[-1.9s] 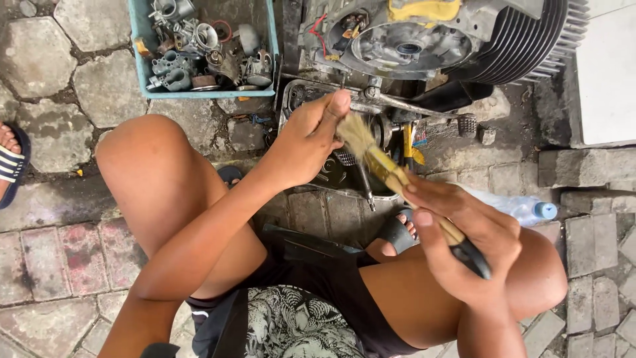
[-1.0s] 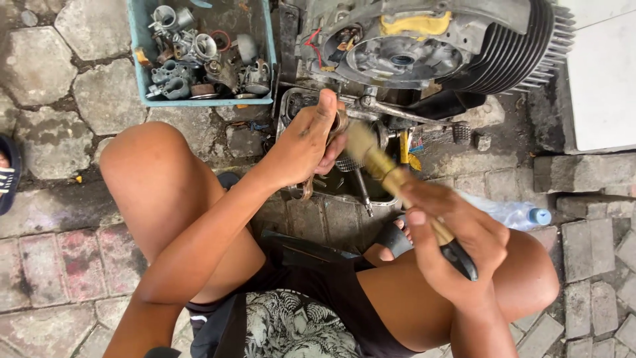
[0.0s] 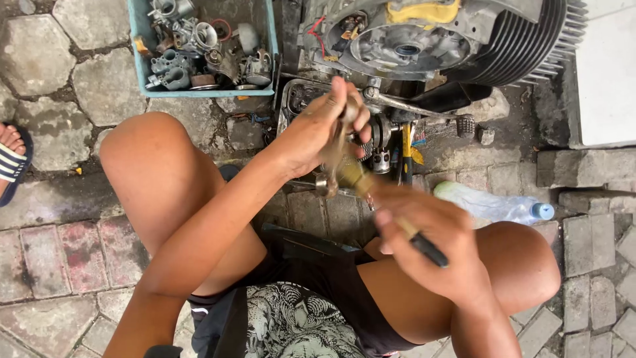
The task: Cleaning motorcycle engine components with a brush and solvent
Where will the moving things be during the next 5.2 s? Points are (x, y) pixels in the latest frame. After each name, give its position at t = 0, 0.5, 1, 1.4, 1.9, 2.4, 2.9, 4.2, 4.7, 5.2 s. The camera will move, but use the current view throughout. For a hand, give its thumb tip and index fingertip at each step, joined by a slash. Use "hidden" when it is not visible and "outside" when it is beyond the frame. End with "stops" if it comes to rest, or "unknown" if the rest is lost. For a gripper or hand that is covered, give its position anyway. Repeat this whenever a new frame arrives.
wooden paintbrush with black handle tip: (383, 207) (405, 177) (407, 172) (375, 204) (370, 197) (373, 189) (370, 180) (360, 191) (370, 200) (380, 185)
steel connecting rod: (338, 144) (331, 147) (329, 145) (330, 140) (331, 134) (337, 124) (325, 114) (300, 110) stops
left hand: (342, 83)/(362, 113) (335, 78)/(353, 107) (338, 83)/(365, 112) (349, 87)/(348, 95) (344, 78)/(353, 77) (337, 71)/(351, 76) (312, 62)/(316, 79) (267, 65)/(269, 75) (268, 38)/(261, 66) (269, 24)/(273, 74)
right hand: (383, 219)/(384, 248) (411, 198)/(400, 190) (416, 196)/(408, 180) (374, 210)/(362, 204) (362, 201)/(359, 200) (366, 196)/(365, 191) (363, 194)/(357, 179) (351, 198)/(354, 195) (371, 207)/(363, 198) (383, 193)/(375, 185)

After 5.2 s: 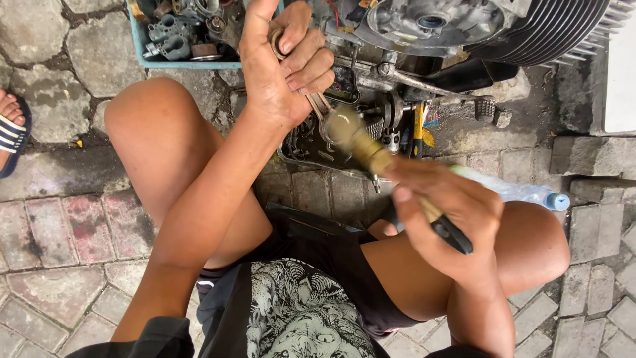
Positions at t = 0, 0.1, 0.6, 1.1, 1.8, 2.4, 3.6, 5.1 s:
wooden paintbrush with black handle tip: (397, 179) (396, 181) (397, 183) (383, 191) (395, 187) (394, 198) (402, 200) (271, 103)
steel connecting rod: (310, 92) (312, 94) (318, 114) (334, 135) (330, 138) (334, 146) (320, 121) hidden
left hand: outside/(283, 50) outside/(287, 53) (337, 25)/(342, 27) (369, 54)/(394, 86) (374, 62)/(402, 84) (377, 74)/(408, 88) (301, 31)/(332, 57) outside
right hand: (401, 188)/(392, 179) (397, 186)/(387, 179) (398, 195)/(390, 183) (376, 198)/(371, 195) (392, 201)/(387, 205) (387, 205)/(377, 195) (396, 202)/(388, 194) (269, 97)/(264, 94)

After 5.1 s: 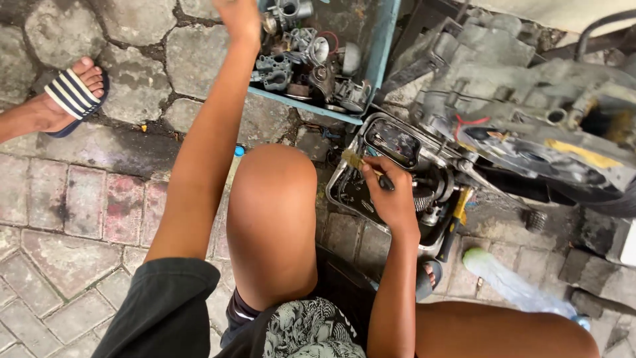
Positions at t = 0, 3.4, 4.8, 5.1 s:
wooden paintbrush with black handle tip: (368, 171) (393, 169) (451, 215) outside
gray cast metal housing: hidden hidden (396, 25) (467, 126)
right hand: (368, 166)/(363, 160) (389, 141)/(377, 136) (497, 186)/(428, 161) outside/(635, 315)

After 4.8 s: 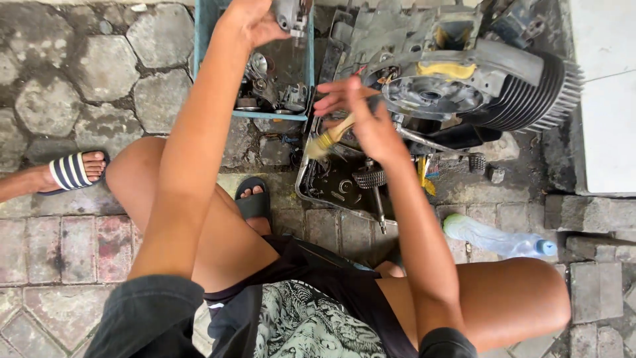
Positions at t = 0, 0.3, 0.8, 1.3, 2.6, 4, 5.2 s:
wooden paintbrush with black handle tip: (343, 127) (446, 122) (425, 194) (432, 181) (426, 192) (414, 155) (415, 193)
gray cast metal housing: (290, 15) (304, 37) (347, 138) (356, 140) (360, 134) (399, 133) (406, 171)
clear plastic bottle with blue cap: (497, 238) (497, 238) (497, 238) (497, 238) (497, 238) (497, 238) (521, 232)
left hand: outside outside/(328, 10) (346, 95)/(362, 101) (347, 105)/(367, 117) (352, 100)/(380, 112) (399, 117)/(426, 119) (403, 151)/(424, 159)
right hand: (351, 83)/(319, 94) (436, 124)/(416, 110) (414, 204)/(408, 187) (420, 200)/(417, 184) (421, 202)/(425, 183) unknown

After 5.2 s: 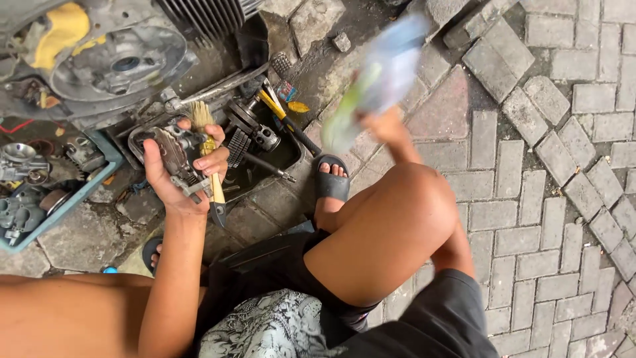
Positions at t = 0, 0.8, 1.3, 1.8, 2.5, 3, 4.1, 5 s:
wooden paintbrush with black handle tip: (210, 164) (188, 171) (200, 163) (199, 155) (195, 154) (186, 156) (189, 155) (206, 154)
gray cast metal housing: (174, 157) (155, 175) (175, 177) (174, 167) (170, 163) (170, 168) (181, 173) (189, 165)
clear plastic bottle with blue cap: (378, 82) (408, 71) (379, 100) (336, 121) (224, 148) (195, 167) (162, 180) (323, 72)
left hand: (144, 145)/(181, 129) (116, 161)/(176, 126) (124, 154)/(191, 119) (121, 151)/(194, 115) (132, 141)/(173, 119) (127, 162)/(160, 132) (145, 155)/(173, 139) (161, 143)/(183, 135)
right hand: (341, 118)/(352, 86) (366, 88)/(394, 73) (351, 121)/(372, 80) (330, 143)/(338, 86) (259, 148)/(184, 84) (301, 147)/(224, 90) (245, 136)/(214, 101) (353, 82)/(359, 37)

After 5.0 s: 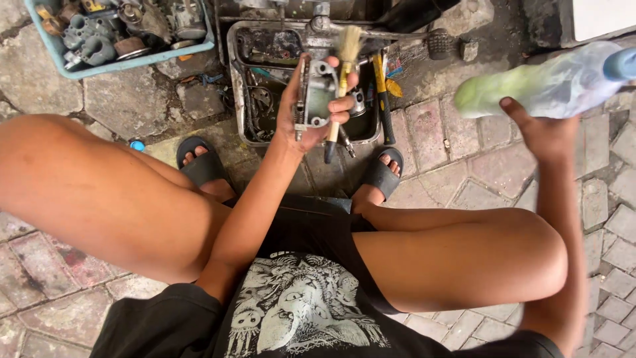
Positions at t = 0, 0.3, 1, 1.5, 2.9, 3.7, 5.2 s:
wooden paintbrush with black handle tip: (340, 94) (331, 92) (326, 90) (368, 78) (324, 66) outside (329, 129)
gray cast metal housing: (317, 95) (308, 94) (303, 92) (336, 68) (252, 47) outside (268, 71)
clear plastic bottle with blue cap: (545, 87) (470, 111) (480, 118) stops
left hand: (302, 58)/(335, 64) (296, 60)/(330, 67) (281, 55)/(321, 59) (311, 20)/(389, 14) (217, 5)/(266, 24) outside (242, 9)/(296, 59)
right hand: (501, 102)/(544, 64) (440, 117)/(463, 107) (542, 175)/(541, 179) (344, 167)/(362, 109) (346, 58)/(333, 66) outside/(572, 8) (323, 135)/(321, 133)

